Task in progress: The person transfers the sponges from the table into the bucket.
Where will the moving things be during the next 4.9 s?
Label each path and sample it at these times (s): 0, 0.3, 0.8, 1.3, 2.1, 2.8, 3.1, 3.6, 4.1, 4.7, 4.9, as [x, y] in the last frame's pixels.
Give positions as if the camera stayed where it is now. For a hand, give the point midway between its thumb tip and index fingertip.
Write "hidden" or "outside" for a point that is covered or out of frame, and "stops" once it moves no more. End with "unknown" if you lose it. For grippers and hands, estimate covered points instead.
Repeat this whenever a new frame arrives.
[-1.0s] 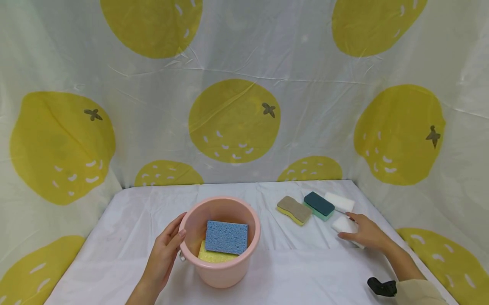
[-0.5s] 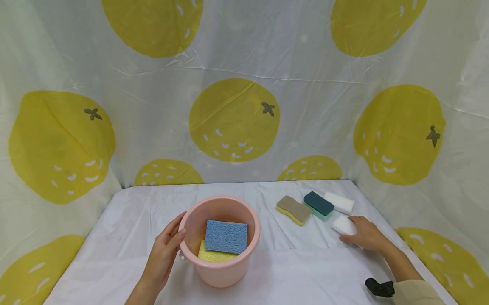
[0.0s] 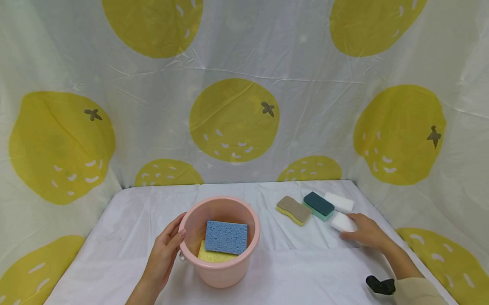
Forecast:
white sponge: [345, 225] [344, 221] [337, 211] [319, 201] [282, 192] [241, 204] [230, 208] [225, 220] [226, 257] stops
right hand: [350, 226] [349, 222] [342, 214] [321, 202] [281, 194] [240, 205] [229, 212] [222, 215] [230, 209] [243, 204] [251, 202]

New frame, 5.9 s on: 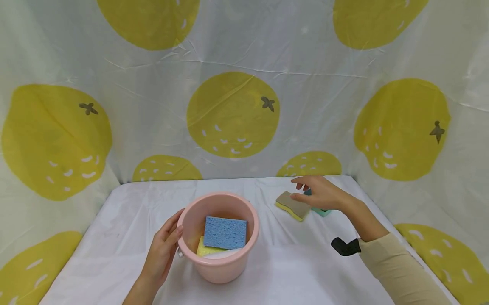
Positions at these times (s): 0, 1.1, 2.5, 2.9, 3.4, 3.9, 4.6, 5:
white sponge: [339, 199] [339, 199] [340, 198] [344, 193] [342, 188] [324, 182] [301, 181] [291, 181]
right hand: [297, 192] [330, 186] [349, 200] [354, 196] [351, 191] [332, 184] [311, 184] [302, 184]

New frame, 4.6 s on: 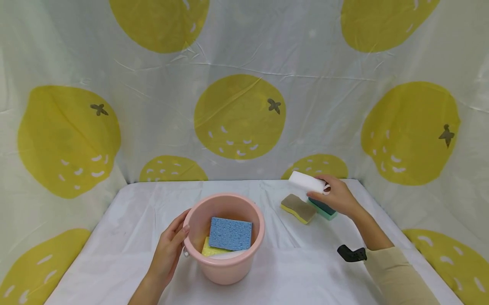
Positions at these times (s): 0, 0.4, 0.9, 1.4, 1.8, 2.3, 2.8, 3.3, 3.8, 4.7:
white sponge: [307, 183] [297, 183] [283, 184] [264, 191] [242, 202] [226, 211] [220, 221] [220, 244] stops
right hand: [317, 187] [307, 187] [292, 188] [274, 194] [253, 204] [237, 214] [231, 217] [237, 214] [250, 208] [281, 195]

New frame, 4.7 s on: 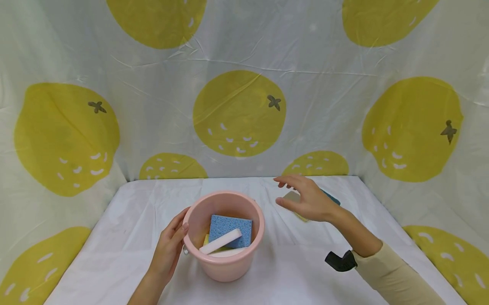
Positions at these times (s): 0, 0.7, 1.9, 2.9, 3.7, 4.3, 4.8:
green scouring sponge: [329, 197] [329, 197] [329, 197] [325, 200] [328, 198] [327, 194] [320, 190]
right hand: [281, 192] [306, 185] [324, 186] [333, 202] [336, 201] [334, 197] [327, 193]

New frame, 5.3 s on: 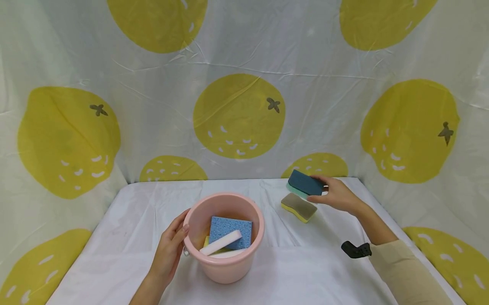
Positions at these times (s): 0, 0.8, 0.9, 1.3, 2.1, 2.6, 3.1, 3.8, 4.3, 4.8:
green scouring sponge: [306, 186] [276, 181] [271, 181] [247, 185] [224, 200] [216, 206] [220, 228] stops
right hand: [315, 188] [286, 184] [281, 184] [256, 188] [233, 201] [224, 205] [231, 203] [253, 195] [269, 190] [279, 189]

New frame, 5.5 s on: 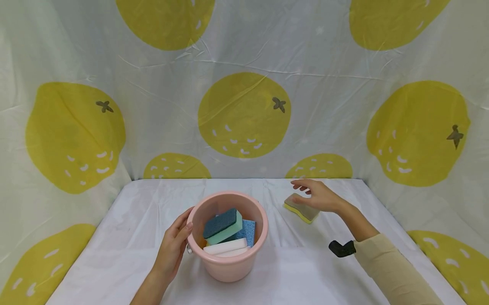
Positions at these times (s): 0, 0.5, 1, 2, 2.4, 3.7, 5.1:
yellow and tan sponge: [301, 208] [301, 208] [301, 208] [302, 206] [302, 202] [291, 187] [253, 187]
right hand: [298, 192] [305, 195] [308, 200] [311, 208] [310, 204] [299, 187] [255, 189]

